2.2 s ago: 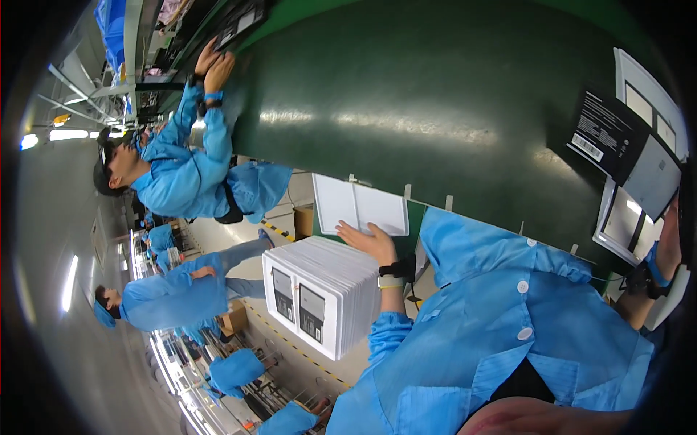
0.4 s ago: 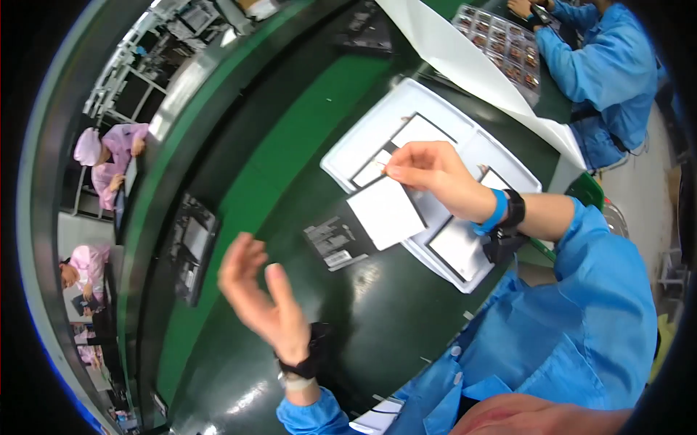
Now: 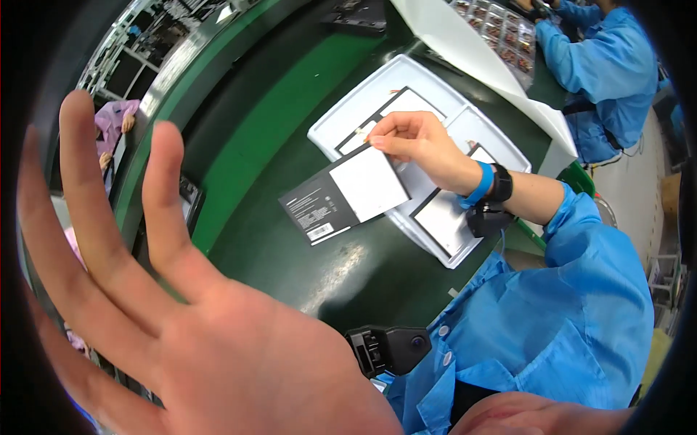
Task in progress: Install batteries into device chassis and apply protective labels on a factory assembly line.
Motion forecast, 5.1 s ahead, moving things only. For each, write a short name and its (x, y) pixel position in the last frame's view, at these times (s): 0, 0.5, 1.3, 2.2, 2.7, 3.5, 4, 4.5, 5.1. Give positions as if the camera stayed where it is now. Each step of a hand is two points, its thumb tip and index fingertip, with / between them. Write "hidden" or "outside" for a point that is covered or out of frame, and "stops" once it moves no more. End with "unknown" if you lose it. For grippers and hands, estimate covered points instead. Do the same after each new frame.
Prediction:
flat battery pack with black label: (344, 196) (346, 198) (348, 202) (351, 205) (349, 200) (348, 201) (350, 202) (376, 193) (508, 163)

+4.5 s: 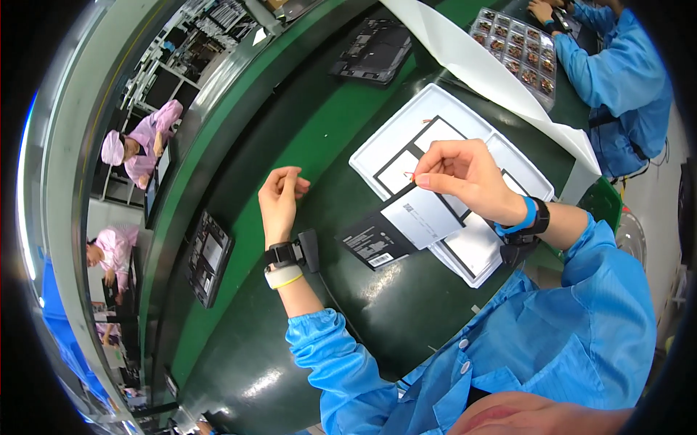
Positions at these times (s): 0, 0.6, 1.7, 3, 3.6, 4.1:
flat battery pack with black label: (403, 226) (524, 192) (530, 178) (428, 214) (375, 203) (361, 214)
open gray device chassis: (372, 51) (371, 61) (356, 57) (318, 276) stops
left hand: (293, 169)/(300, 170) (386, 95)/(332, 84) (364, 81)/(358, 89) (317, 318)/(293, 311) (351, 294)/(322, 277) (334, 297)/(309, 277)
right hand: (420, 181)/(418, 180) (568, 163)/(565, 163) (582, 152)/(576, 155) (470, 143)/(461, 145) (404, 132)/(394, 130) (381, 148)/(375, 146)

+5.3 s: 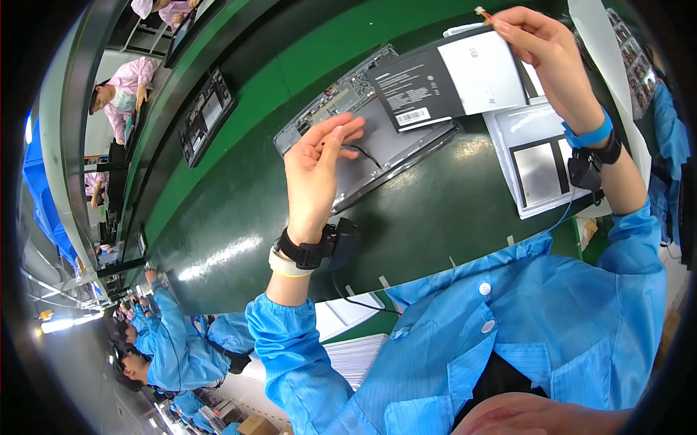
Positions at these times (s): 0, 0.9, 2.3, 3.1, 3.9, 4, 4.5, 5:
flat battery pack with black label: (449, 80) (374, 140) (375, 147) (375, 152) (380, 143) (381, 144) (372, 146) (372, 146)
left hand: (341, 127)/(348, 115) (346, 221)/(298, 144) (357, 209)/(323, 143) (366, 224)/(343, 164) (385, 210)/(349, 149) (381, 209)/(345, 149) (349, 196)/(354, 155) (370, 197)/(382, 158)
right hand: (504, 28)/(493, 28) (403, 81)/(404, 78) (465, 157)/(412, 95) (457, 171)/(414, 102) (434, 186)/(384, 128) (443, 180)/(393, 119) (452, 160)/(403, 105) (461, 154)/(407, 102)

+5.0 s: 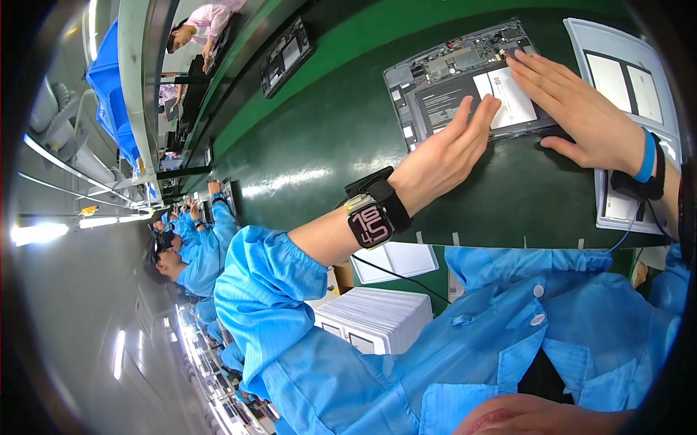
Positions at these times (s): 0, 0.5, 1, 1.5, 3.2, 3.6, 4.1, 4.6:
flat battery pack with black label: (476, 104) (476, 104) (475, 106) (461, 74) outside stops
open gray device chassis: (468, 89) (468, 89) (473, 91) (468, 57) hidden hidden hidden hidden
left hand: (463, 148)/(483, 114) (450, 141)/(466, 99) (397, 117)/(397, 122) (375, 60)/(397, 64) (525, 68)/(531, 72) (527, 60)/(534, 64) unknown
right hand: (556, 138)/(518, 69) (570, 151)/(534, 87) (578, 238)/(569, 188) (554, 258)/(547, 241) unknown

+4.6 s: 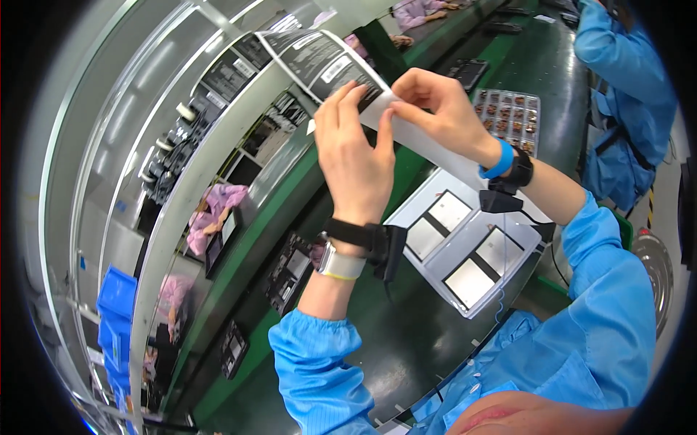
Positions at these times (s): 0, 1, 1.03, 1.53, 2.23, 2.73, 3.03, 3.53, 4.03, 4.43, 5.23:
long white label backing strip: (430, 147) (404, 142) (404, 141) (472, 167) stops
black barcode label: (344, 80) (328, 86) (325, 84) (334, 160) (423, 258) (424, 246) (434, 210) (435, 205) (425, 228) stops
black barcode label: (310, 54) (298, 58) (296, 58) (340, 60) hidden hidden hidden hidden hidden hidden hidden
left hand: (386, 111)/(365, 88) (353, 106)/(351, 105) (350, 104)/(348, 104) (316, 181)/(314, 174) (405, 288)/(420, 279) (410, 276)/(417, 266) (412, 242)/(396, 223) (440, 247)/(419, 220) (431, 270)/(416, 246) (432, 270)/(417, 246) unknown
right hand: (393, 104)/(391, 100) (380, 115)/(370, 108) (379, 116)/(370, 108) (439, 90)/(433, 62) (423, 239)/(419, 232) (431, 233)/(431, 225) (449, 196)/(454, 190) (454, 194)/(459, 192) (440, 217)/(446, 217) (444, 220)/(449, 220) (446, 222)/(450, 222)

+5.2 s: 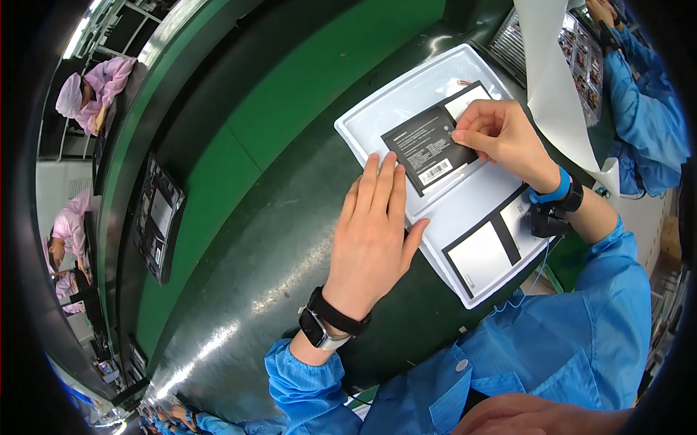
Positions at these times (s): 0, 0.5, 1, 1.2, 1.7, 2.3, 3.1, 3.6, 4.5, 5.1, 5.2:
long white label backing strip: (550, 82) (550, 82) (550, 82) (550, 82) (550, 82) (550, 82) (550, 82) (550, 82) outside outside outside
right hand: (456, 136)/(461, 138) (456, 137)/(461, 139) (455, 137)/(461, 138) (453, 140)/(459, 139) (456, 136)/(462, 137) (442, 230)/(410, 160) (464, 212)/(440, 151) (488, 203)/(468, 152) unknown

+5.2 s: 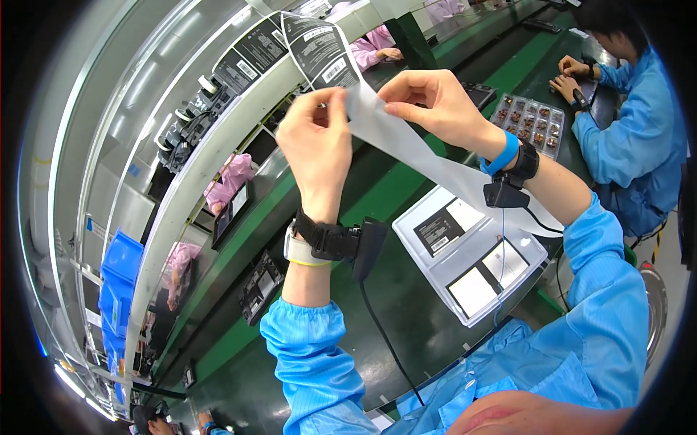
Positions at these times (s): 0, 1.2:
long white label backing strip: (414, 148) (463, 166)
black barcode label: (333, 73) (440, 259)
left hand: (342, 96)/(339, 95) (415, 282)/(426, 274)
right hand: (389, 110)/(379, 103) (440, 238)/(441, 230)

